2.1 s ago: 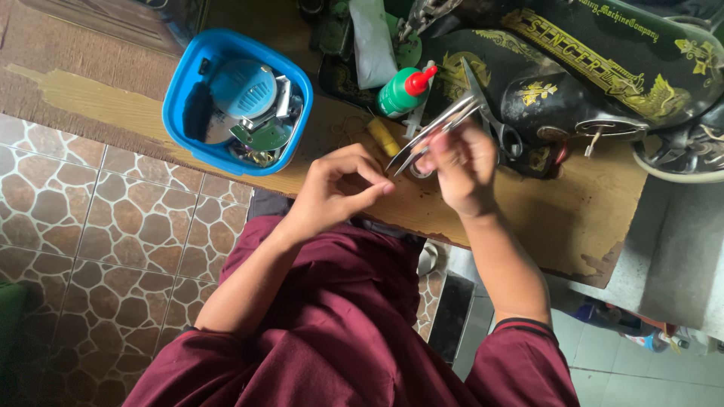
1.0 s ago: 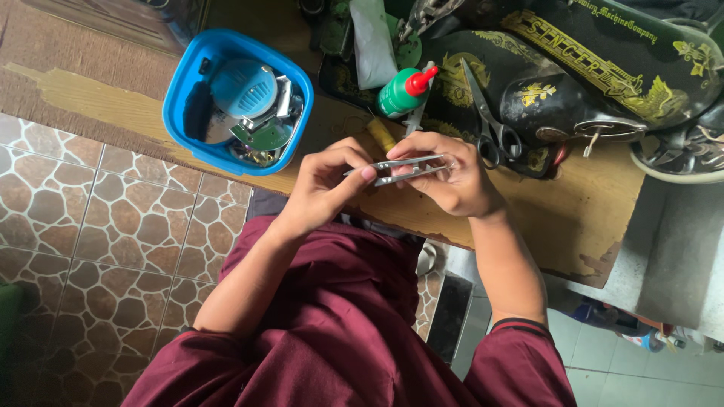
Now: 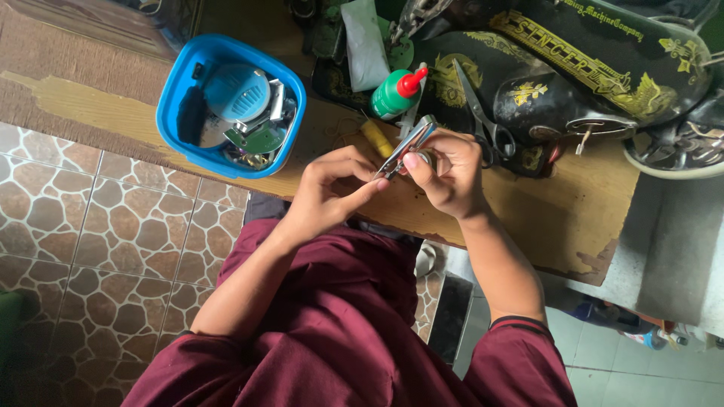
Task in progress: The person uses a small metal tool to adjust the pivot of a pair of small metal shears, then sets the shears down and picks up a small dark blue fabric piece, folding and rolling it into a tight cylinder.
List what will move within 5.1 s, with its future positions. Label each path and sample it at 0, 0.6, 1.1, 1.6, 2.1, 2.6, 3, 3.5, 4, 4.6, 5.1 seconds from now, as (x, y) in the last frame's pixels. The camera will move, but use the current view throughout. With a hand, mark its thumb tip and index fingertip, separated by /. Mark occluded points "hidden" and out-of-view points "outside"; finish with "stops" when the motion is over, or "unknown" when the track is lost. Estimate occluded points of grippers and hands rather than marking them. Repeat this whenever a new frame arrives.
silver metal thread snips: (405, 148) (394, 169) (376, 173) (358, 168) (356, 164) (357, 160) (356, 162) (386, 161) (408, 159) (407, 158) (390, 154)
left hand: (382, 187)/(377, 183) (383, 185)/(383, 176) (369, 182)/(368, 177) (357, 172)/(344, 174) (359, 168)/(335, 156) (362, 168)/(373, 159) (360, 168)/(370, 162) (361, 167)/(363, 145) (382, 190)/(385, 165) (379, 183)/(382, 163) (366, 171)/(384, 181)
right hand: (408, 155)/(405, 158) (402, 166)/(400, 170) (383, 184)/(388, 182) (363, 193)/(366, 167) (362, 188)/(360, 167) (365, 187)/(363, 174) (364, 187)/(364, 175) (392, 173)/(395, 147) (415, 174)/(414, 145) (410, 163)/(411, 158) (407, 186)/(393, 147)

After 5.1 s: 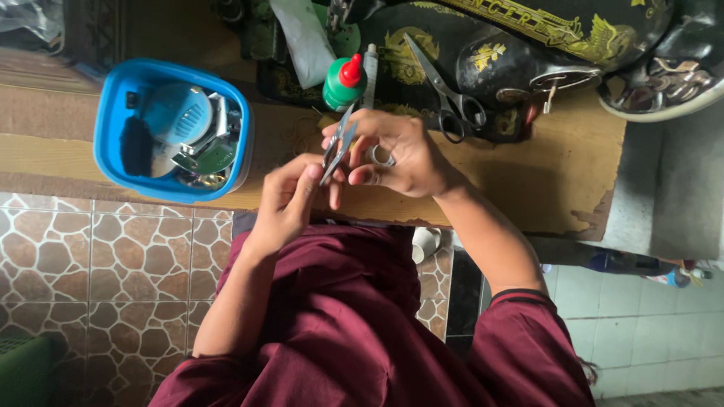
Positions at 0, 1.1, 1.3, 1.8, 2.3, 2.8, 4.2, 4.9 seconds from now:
silver metal thread snips: (337, 147) (327, 178) (328, 178) (330, 179) (327, 176) (329, 168) (323, 175) (324, 173)
left hand: (317, 168)/(340, 175) (315, 186)/(323, 169) (318, 184)/(326, 173) (319, 184)/(327, 166) (318, 185)/(326, 163) (312, 176)/(310, 146) (312, 180)/(304, 164) (312, 181)/(305, 162)
right hand: (355, 180)/(337, 141) (334, 193)/(323, 166) (332, 189)/(323, 169) (336, 189)/(326, 172) (332, 191)/(321, 160) (334, 185)/(322, 165) stops

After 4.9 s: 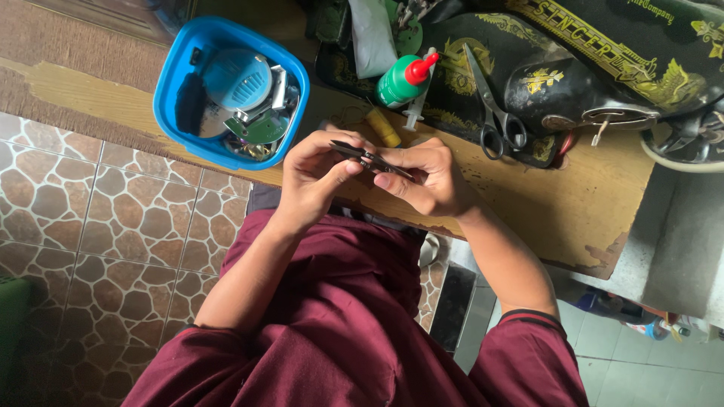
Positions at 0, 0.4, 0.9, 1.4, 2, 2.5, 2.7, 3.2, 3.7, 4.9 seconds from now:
silver metal thread snips: (372, 161) (372, 160) (372, 159) (366, 162) (376, 167) (374, 164) (375, 165) (373, 168) (372, 166) (380, 147)
left hand: (358, 167)/(355, 147) (357, 168)/(354, 148) (358, 167)/(361, 140) (354, 158)/(351, 159) (362, 165)/(359, 166) (362, 167)/(364, 163) (363, 166)/(366, 157) (365, 170)/(364, 163) (364, 170)/(364, 163) (368, 162)/(374, 145)
right hand: (380, 180)/(369, 155) (379, 179)/(369, 156) (378, 181)/(369, 160) (385, 173)/(370, 176) (393, 175)/(365, 182) (394, 171)/(367, 183) (393, 170)/(371, 186) (390, 175)/(373, 189) (391, 176)/(373, 189) (396, 146)/(373, 163)

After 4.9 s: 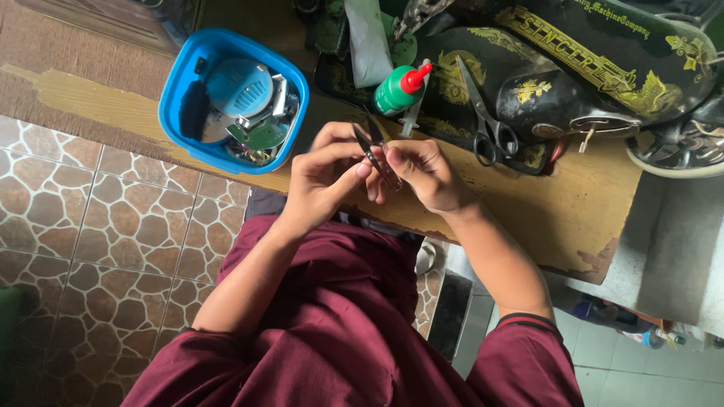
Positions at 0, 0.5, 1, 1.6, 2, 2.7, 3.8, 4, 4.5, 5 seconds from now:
silver metal thread snips: (378, 155) (363, 150) (374, 160) (395, 156) (400, 161) (400, 154) (402, 149) (404, 151) (427, 141) (430, 138)
left hand: (366, 169)/(372, 152) (359, 164)/(347, 160) (368, 175)/(345, 180) (375, 182)/(369, 145) (387, 192)/(384, 150) (381, 178)/(381, 146) (384, 180)/(379, 148) (386, 179)/(378, 141) (388, 185)/(379, 162) (388, 182)/(378, 164)
right hand: (394, 154)/(372, 170) (397, 159)/(383, 141) (395, 173)/(384, 147) (414, 166)/(401, 142) (407, 174)/(403, 151) (399, 162)/(397, 153) (408, 157)/(399, 135) (413, 157)/(402, 137) (446, 144)/(432, 123) (450, 138)/(435, 120)

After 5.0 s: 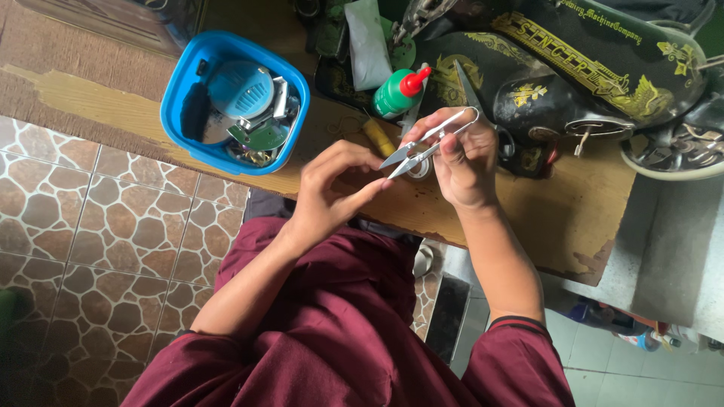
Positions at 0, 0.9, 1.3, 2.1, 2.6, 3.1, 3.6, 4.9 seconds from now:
silver metal thread snips: (429, 141) (428, 142) (413, 150) (409, 145) (427, 140) (427, 140) (425, 140) (420, 148)
left hand: (387, 184)/(378, 167) (384, 183)/(375, 161) (386, 185)/(381, 171) (378, 178)/(372, 174) (378, 178)/(368, 177) (381, 181)/(373, 169) (376, 177)/(368, 170) (374, 187)/(368, 181)
right hand: (449, 141)/(433, 123) (449, 141)/(434, 121) (426, 154)/(410, 141) (392, 163)/(387, 151) (415, 146)/(410, 142) (415, 146)/(411, 139) (412, 148)/(407, 142) (410, 155)/(405, 150)

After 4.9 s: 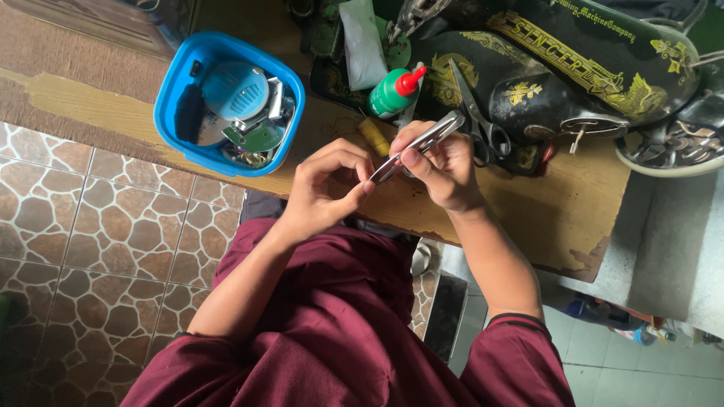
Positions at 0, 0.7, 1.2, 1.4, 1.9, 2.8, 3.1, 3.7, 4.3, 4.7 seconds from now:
silver metal thread snips: (415, 147) (421, 143) (436, 136) (434, 136) (423, 147) (431, 140) (435, 141) (378, 160) (365, 162) (376, 173)
left hand: (370, 186)/(364, 180) (370, 177)/(371, 164) (370, 175)/(364, 175) (365, 163)/(370, 162) (376, 178)/(374, 168) (367, 174)/(363, 170) (361, 165)/(364, 169) (356, 160)/(362, 157) (352, 159)/(357, 158) (364, 168)/(368, 165)
right hand: (406, 154)/(400, 149) (410, 149)/(407, 144) (425, 141)/(418, 135) (424, 142)/(418, 134) (410, 156)/(404, 145) (422, 145)/(417, 138) (428, 151)/(424, 140) (378, 199)/(368, 164) (386, 174)/(365, 181) (393, 191)/(366, 194)

